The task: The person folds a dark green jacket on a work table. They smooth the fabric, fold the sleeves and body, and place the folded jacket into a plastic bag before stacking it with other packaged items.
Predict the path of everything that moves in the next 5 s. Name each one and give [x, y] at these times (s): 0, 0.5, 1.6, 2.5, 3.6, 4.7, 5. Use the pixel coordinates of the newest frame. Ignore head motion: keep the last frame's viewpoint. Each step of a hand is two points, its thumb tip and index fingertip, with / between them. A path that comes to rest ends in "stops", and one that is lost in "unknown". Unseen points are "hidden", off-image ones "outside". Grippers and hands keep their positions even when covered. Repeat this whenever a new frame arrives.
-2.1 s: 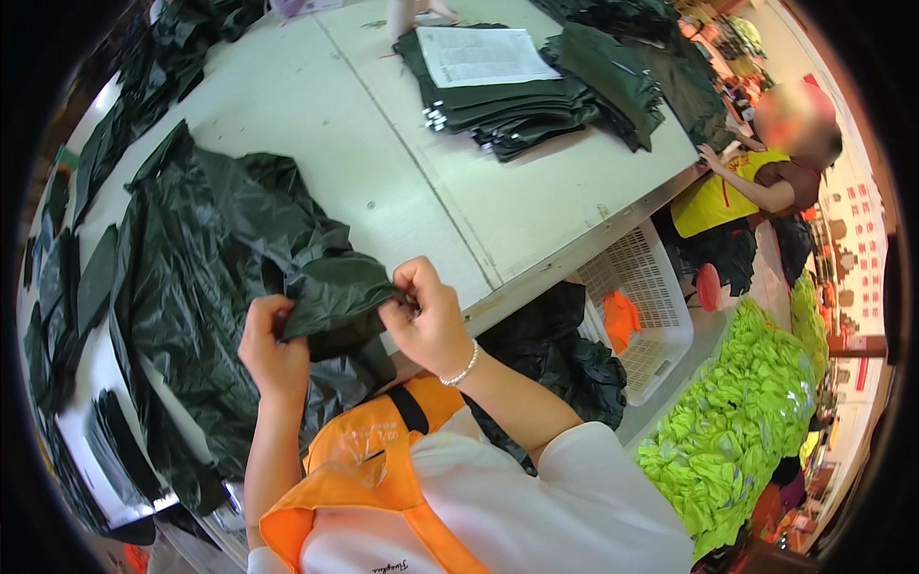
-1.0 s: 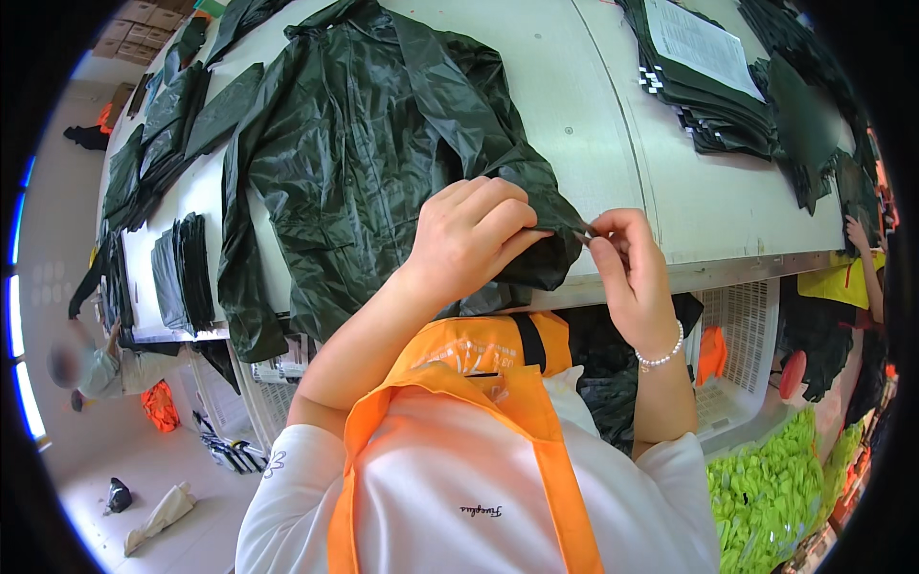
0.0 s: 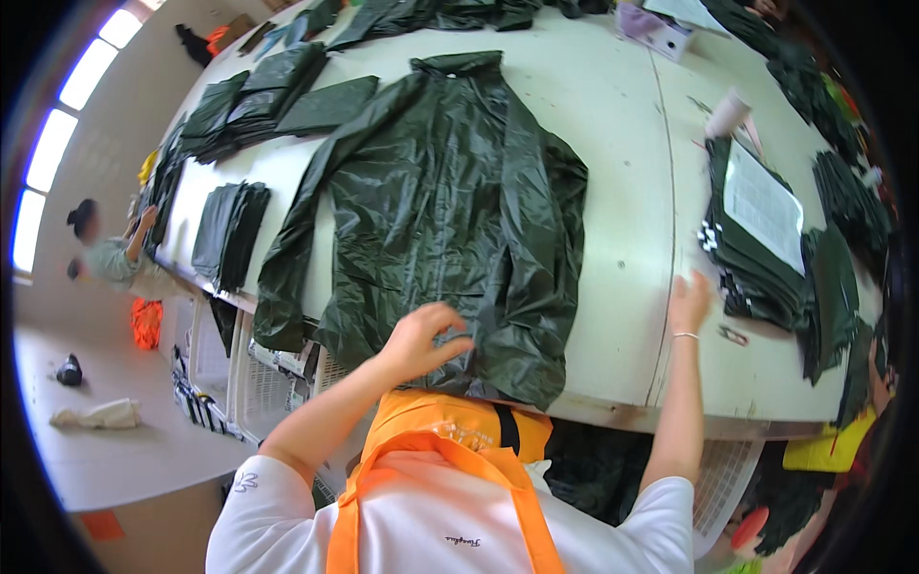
dark green jacket: [445, 230] [381, 267] [296, 453] [418, 251] [401, 221] [393, 251] [374, 240]
left hand: [474, 342]/[464, 321] [425, 215]/[423, 210] [216, 455]/[199, 439] [268, 330]/[247, 323] [274, 332]/[273, 310] [285, 393]/[284, 398] [305, 284]/[292, 262]
right hand: [676, 280]/[690, 270] [469, 318]/[463, 313] outside/[741, 516] [489, 179]/[501, 158] [461, 254]/[467, 219] [456, 231]/[453, 205] unknown

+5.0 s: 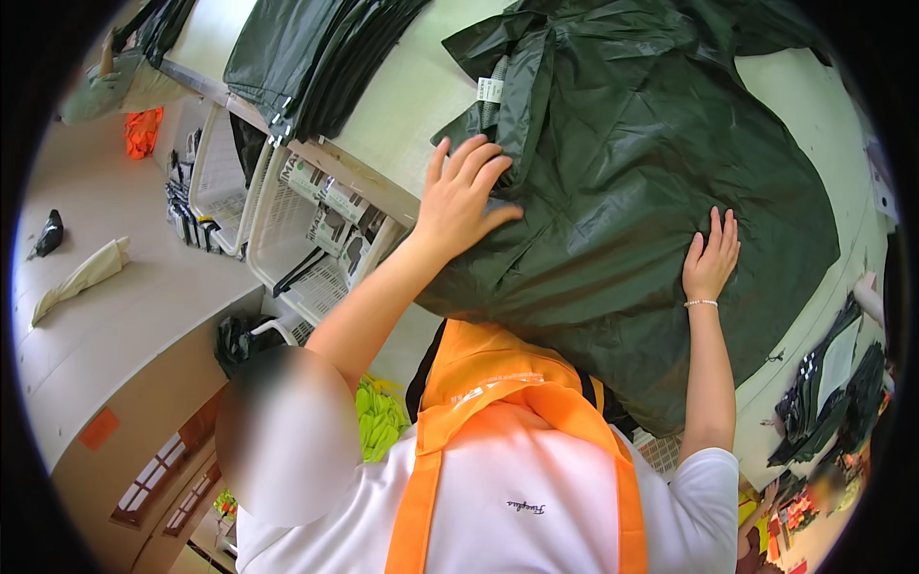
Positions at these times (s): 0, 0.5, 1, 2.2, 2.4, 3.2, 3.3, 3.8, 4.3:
dark green jacket: [632, 194] [610, 196] [628, 197] [658, 209] [669, 229] [640, 207] [646, 222] [692, 209] [680, 200]
left hand: [494, 194]/[489, 154] [529, 97]/[523, 48] [539, 190]/[544, 126] [517, 200]/[508, 159] [518, 198]/[509, 155] [408, 216]/[413, 213] [407, 237]/[401, 236] [372, 48]/[410, 45] [464, 121]/[456, 121]

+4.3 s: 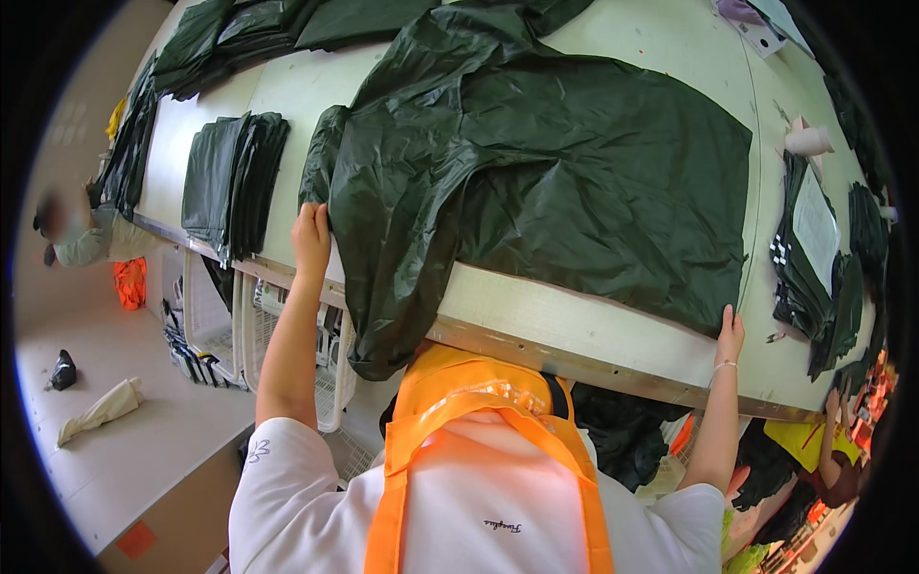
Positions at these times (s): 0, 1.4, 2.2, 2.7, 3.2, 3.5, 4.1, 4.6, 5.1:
dark green jacket: [531, 179] [542, 192] [585, 181] [579, 182] [592, 185] [598, 193] [540, 175] [546, 193] [557, 231]
left hand: [327, 208]/[324, 210] [319, 228]/[325, 208] [438, 220]/[451, 163] [408, 239]/[402, 194] [423, 231]/[413, 183] [501, 203]/[510, 157] [464, 200]/[464, 153] [443, 47]/[417, 34] [343, 245]/[331, 221]
right hand: [727, 306]/[721, 313] [714, 226]/[733, 223] [699, 253]/[698, 282] [718, 249]/[712, 269] [731, 285]/[712, 299] [721, 287]/[716, 296] [669, 254]/[683, 233] [675, 117]/[671, 113] [645, 310]/[651, 293]

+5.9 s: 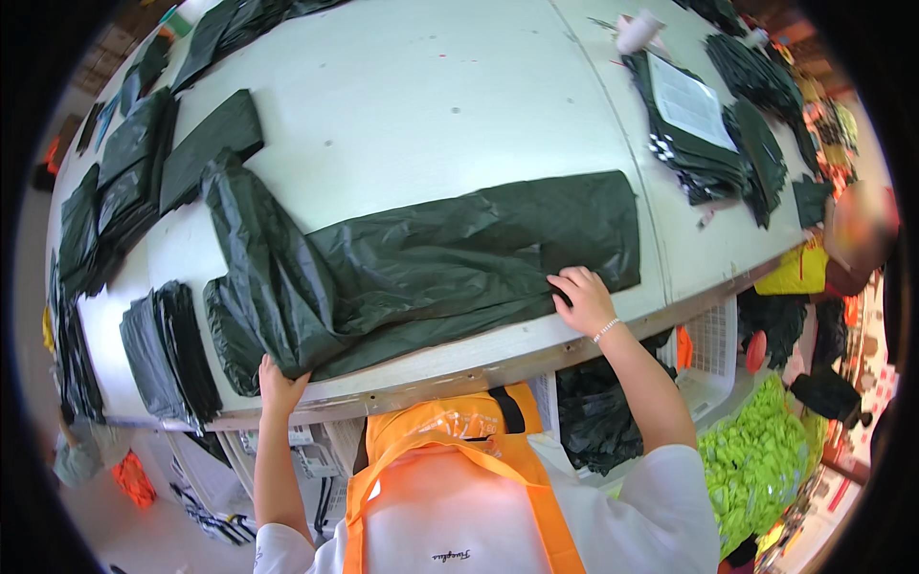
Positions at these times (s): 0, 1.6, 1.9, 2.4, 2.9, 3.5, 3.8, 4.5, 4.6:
dark green jacket: [424, 273] [402, 300] [461, 278] [447, 276] [450, 277] [379, 299] [376, 292] [370, 297] [363, 309]
left hand: [304, 372]/[291, 358] [222, 310]/[226, 304] [219, 293]/[214, 258] [402, 325]/[364, 260] [547, 293]/[545, 227] [425, 257]/[429, 257] [410, 253]/[424, 252] [428, 263]/[431, 258] [422, 268]/[405, 252]

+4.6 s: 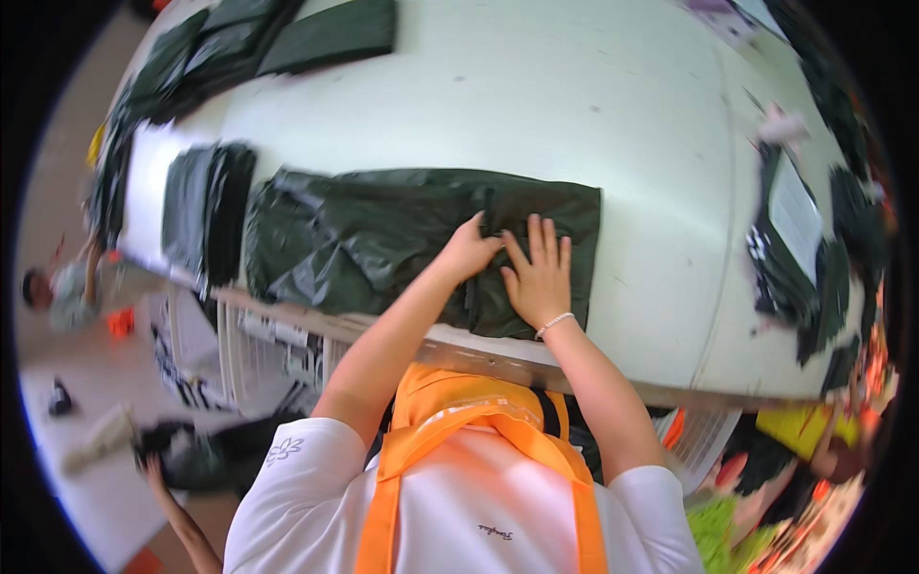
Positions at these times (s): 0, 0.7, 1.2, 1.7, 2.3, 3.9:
dark green jacket: [424, 251] [420, 220] [398, 217] [402, 213] [394, 210] [322, 198]
folded dark green rain pants: [330, 36] [330, 36] [330, 36] [330, 36] [330, 36] [471, 231]
left hand: [499, 240]/[490, 217] [358, 184]/[340, 146] [436, 281]/[454, 211] [437, 282]/[451, 208] [437, 281]/[454, 208] [376, 229]/[383, 189]
right hand: [507, 267]/[509, 233] [463, 251]/[467, 214] [459, 253]/[461, 215] [460, 254]/[460, 214] [459, 248]/[463, 210] [549, 265]/[546, 262]

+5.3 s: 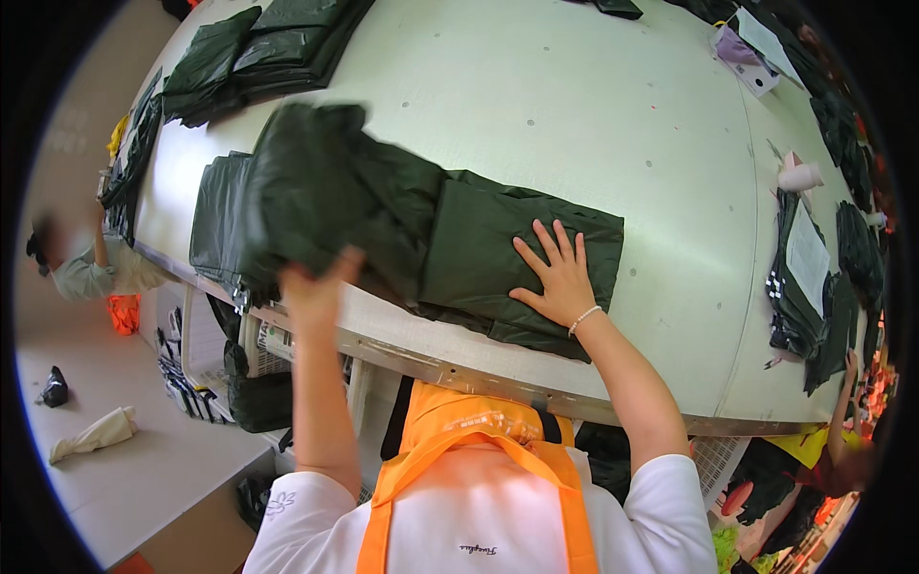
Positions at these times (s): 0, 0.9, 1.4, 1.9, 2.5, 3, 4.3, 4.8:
dark green jacket: [395, 222] [540, 291] [542, 307] [530, 287] [514, 328] [494, 271] [567, 252] [500, 354]
dark green plastic pouch: [218, 215] [218, 215] [218, 215] [218, 215] [218, 215] [218, 215] [398, 231] [436, 232]
left hand: [343, 244]/[328, 235] [490, 359]/[488, 334] [517, 335]/[517, 282] [473, 296]/[425, 265] [435, 377]/[446, 366] [468, 346]/[446, 323] [451, 314]/[439, 283] [437, 273]/[438, 269]
right hand: [515, 292]/[517, 241] [595, 346]/[611, 324] [589, 386]/[585, 381] [536, 338]/[583, 291] [540, 377]/[606, 329] [514, 332]/[498, 292] [547, 302]/[575, 285] [512, 441]/[533, 399]

